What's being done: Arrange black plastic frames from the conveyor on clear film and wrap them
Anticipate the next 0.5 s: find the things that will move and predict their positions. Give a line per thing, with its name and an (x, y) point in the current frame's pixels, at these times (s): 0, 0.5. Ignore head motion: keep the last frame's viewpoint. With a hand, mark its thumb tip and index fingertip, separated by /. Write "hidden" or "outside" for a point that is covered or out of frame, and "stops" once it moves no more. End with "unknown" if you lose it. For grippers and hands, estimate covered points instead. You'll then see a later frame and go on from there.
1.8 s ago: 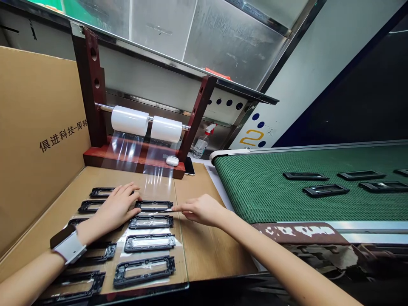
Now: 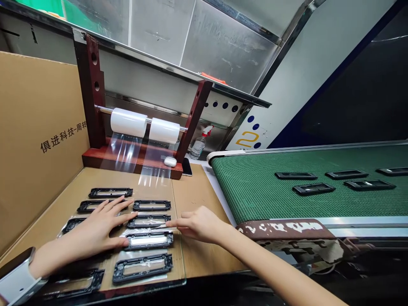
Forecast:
white craft knife: (166, 225) (195, 227)
right hand: (179, 227)/(168, 224) (206, 226)/(194, 225)

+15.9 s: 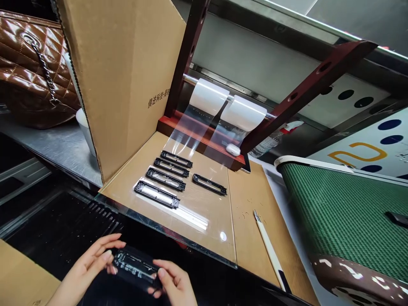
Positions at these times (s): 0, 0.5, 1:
black plastic frame: (136, 268) (140, 274) (134, 285)
left hand: (109, 249)/(117, 236) (83, 276)/(89, 270) (125, 283)/(132, 272)
right hand: (161, 268)/(149, 261) (145, 270)/(144, 278) (149, 283)/(141, 284)

